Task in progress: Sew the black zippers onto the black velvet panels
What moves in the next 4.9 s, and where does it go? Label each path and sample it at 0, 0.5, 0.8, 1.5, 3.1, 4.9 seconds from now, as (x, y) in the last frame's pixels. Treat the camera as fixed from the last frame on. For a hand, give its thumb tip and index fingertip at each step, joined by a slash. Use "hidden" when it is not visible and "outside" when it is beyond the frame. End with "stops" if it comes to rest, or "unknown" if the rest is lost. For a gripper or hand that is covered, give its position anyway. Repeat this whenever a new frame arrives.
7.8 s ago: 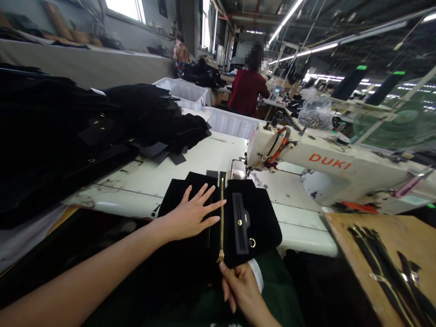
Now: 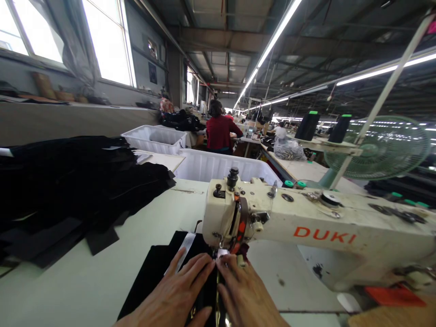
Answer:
black velvet panel with leather trim and gold ring: (172, 282) (172, 276) (171, 286) outside (171, 286) (169, 291)
black zipper with gold teeth: (218, 300) (218, 295) (218, 306) outside (219, 293) (219, 318)
left hand: (205, 302)/(221, 262) (203, 304)/(221, 263) (207, 304)/(222, 262) outside outside outside
right hand: (220, 285)/(216, 260) (221, 286)/(216, 263) (228, 282)/(216, 262) outside (237, 284)/(214, 266) unknown

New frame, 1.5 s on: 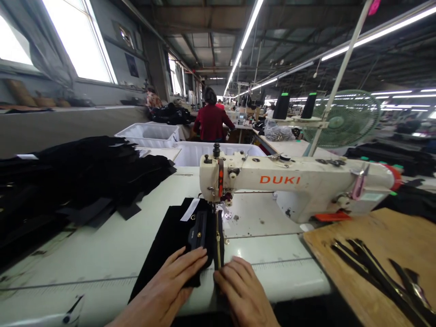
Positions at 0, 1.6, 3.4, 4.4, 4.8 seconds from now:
black velvet panel with leather trim and gold ring: (176, 247) (185, 227) (184, 225) (185, 205) (187, 202)
black zipper with gold teeth: (219, 243) (218, 231) (217, 236) (216, 213) (216, 209)
left hand: (183, 281)/(208, 256) (210, 260)/(221, 251) (209, 279)/(224, 240) (206, 247)/(218, 220) (206, 238)/(217, 213)
right hand: (226, 287)/(214, 274) (231, 225)/(214, 216) unknown

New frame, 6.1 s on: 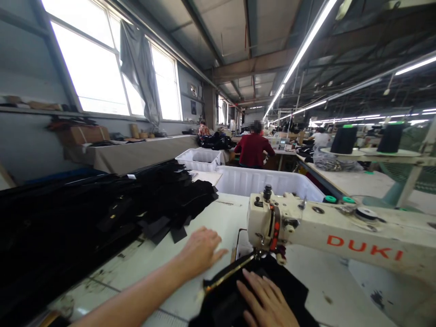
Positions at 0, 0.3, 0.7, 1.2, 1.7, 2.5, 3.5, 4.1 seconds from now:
black velvet panel with leather trim and gold ring: (255, 300) (277, 307) (303, 315) outside outside (308, 326) (305, 314) (301, 300)
black zipper with gold teeth: (230, 272) (243, 285) (259, 303) (262, 315) (263, 314) (262, 308) (262, 300) (261, 291)
plain black velvet panel: (191, 202) (188, 206) (195, 247) (227, 289) (229, 288) (229, 283) (229, 278) (229, 269)
left hand: (224, 251)/(217, 248) (191, 204)/(188, 200) (209, 251)/(208, 258) outside/(263, 286) outside/(268, 289) outside/(265, 287) outside/(264, 276) (253, 311)/(264, 266)

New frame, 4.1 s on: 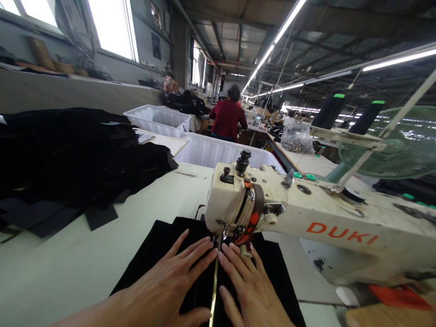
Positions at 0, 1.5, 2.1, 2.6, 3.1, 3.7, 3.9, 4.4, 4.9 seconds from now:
black velvet panel with leather trim and gold ring: (258, 282) outside outside outside (262, 285) (260, 259) (258, 255) (254, 247) (254, 241)
black zipper with gold teeth: (215, 280) outside (214, 323) (214, 309) (216, 273) (218, 254) (217, 247) (217, 242) (218, 239)
plain black velvet panel: (168, 272) (147, 324) (145, 324) (143, 326) (157, 276) (170, 247) (173, 241) (178, 227) (178, 226)
left hand: (201, 306)/(222, 252) outside outside outside outside (188, 318)/(221, 286) (191, 300)/(218, 272) (198, 275)/(221, 252) (200, 274)/(221, 254)
right hand: (232, 285)/(217, 255) outside outside outside (220, 321)/outside (222, 276)/(216, 288) (221, 266)/(215, 274) (228, 252)/(226, 237) (227, 233)/(225, 234)

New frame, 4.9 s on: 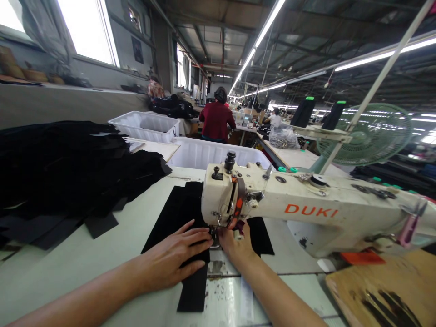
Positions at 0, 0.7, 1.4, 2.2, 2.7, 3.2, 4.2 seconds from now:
black velvet panel with leather trim and gold ring: (247, 232) (248, 231) (248, 230) (244, 229) (197, 206) outside outside
black zipper with gold teeth: (215, 233) (213, 233) (213, 231) (214, 232) (184, 200) outside outside
plain black velvet panel: (177, 225) (177, 222) (179, 219) (179, 220) (151, 212) outside outside
left hand: (201, 264)/(218, 245) (201, 257)/(217, 243) (204, 256)/(218, 240) (203, 258)/(213, 240) (173, 240)/(180, 219) outside/(156, 319) outside/(176, 294)
right hand: (223, 228)/(221, 229) (221, 246)/(213, 237) (223, 242)/(215, 237) (224, 244)/(218, 245) (241, 238)/(238, 229) outside outside

